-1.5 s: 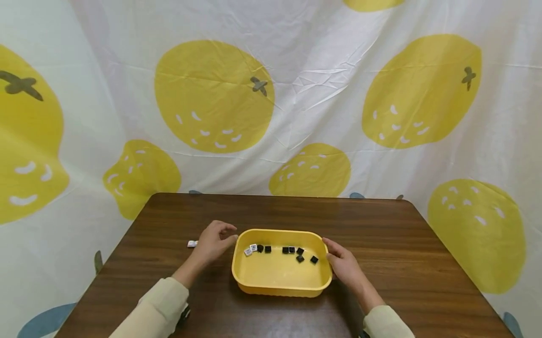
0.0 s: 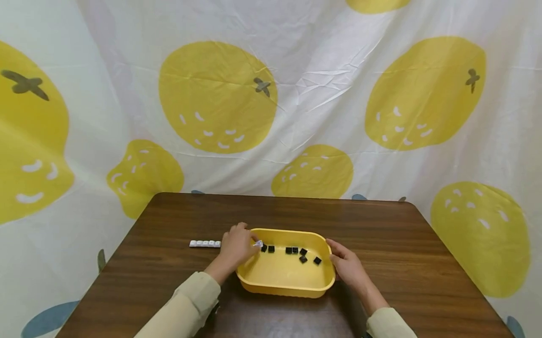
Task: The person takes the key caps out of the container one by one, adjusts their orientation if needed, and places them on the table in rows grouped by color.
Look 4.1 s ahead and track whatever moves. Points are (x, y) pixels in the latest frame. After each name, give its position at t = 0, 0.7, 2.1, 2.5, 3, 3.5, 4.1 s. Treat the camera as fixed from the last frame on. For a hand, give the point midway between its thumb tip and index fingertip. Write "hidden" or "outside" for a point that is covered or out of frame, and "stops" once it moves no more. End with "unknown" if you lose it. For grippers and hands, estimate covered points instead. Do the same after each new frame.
white key cap: (259, 244) (270, 241) (259, 235) (231, 224) (185, 234) (186, 243) (187, 243)
left hand: (264, 239) (272, 239) (265, 232) (238, 222) (194, 232) (194, 239) (196, 237)

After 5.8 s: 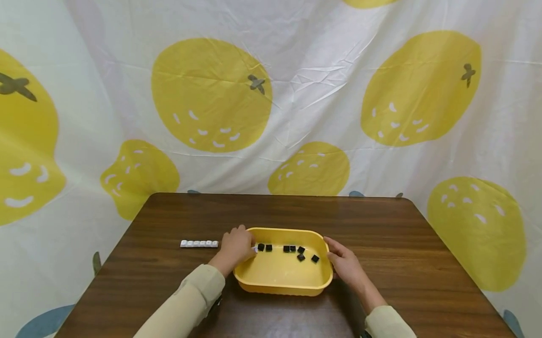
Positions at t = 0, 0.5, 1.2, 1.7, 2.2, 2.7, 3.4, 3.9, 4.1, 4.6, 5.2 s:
white key cap: (255, 249) (257, 248) (263, 237) (264, 237) (264, 236) (263, 235) (243, 227) (186, 226) (174, 234) (176, 242) (177, 244)
left hand: (259, 245) (260, 243) (268, 235) (269, 234) (269, 233) (269, 232) (250, 225) (196, 224) (184, 230) (185, 238) (185, 239)

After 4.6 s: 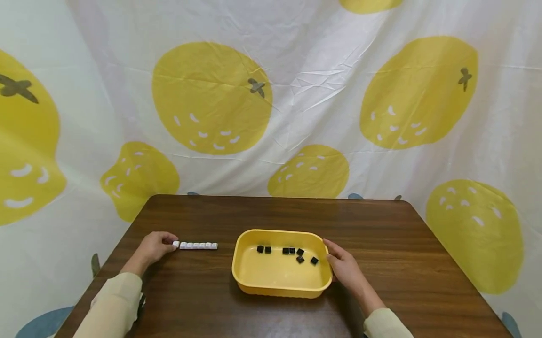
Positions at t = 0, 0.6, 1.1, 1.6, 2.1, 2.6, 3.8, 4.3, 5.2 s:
black key cap: (300, 259) (300, 259) (300, 259) (300, 259) (300, 259) (300, 259) (301, 256) (291, 245) (214, 244)
left hand: (185, 240) (185, 241) (185, 238) (223, 226) (283, 240) (303, 255) (305, 254) (295, 241) (223, 241)

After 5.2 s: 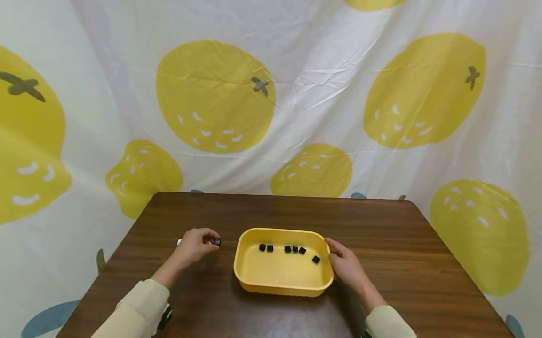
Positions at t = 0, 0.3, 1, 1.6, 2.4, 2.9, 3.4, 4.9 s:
black key cap: (217, 242) (212, 255) (213, 266) stops
left hand: (225, 239) (219, 253) (221, 263) (220, 260) (251, 234) (272, 241) (268, 242) (276, 245)

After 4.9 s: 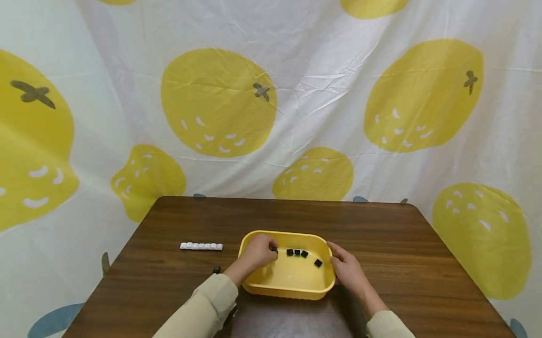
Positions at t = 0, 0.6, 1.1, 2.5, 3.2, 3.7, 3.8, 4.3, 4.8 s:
black key cap: (274, 249) (272, 240) (255, 237) (208, 268) stops
left hand: (278, 248) (277, 239) (260, 235) (216, 264) (217, 260) (237, 238) (245, 236) (270, 237) (277, 243)

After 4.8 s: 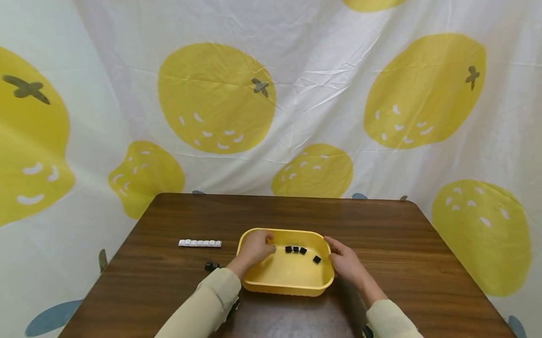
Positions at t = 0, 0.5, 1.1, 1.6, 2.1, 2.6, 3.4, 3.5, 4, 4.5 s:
black key cap: (273, 249) (274, 250) (275, 251) (279, 250) (274, 244) (272, 244) (252, 235) (247, 236) (216, 242) (200, 259)
left hand: (276, 240) (276, 247) (278, 249) (281, 246) (284, 244) (279, 242) (259, 231) (254, 231) (225, 237) (210, 256)

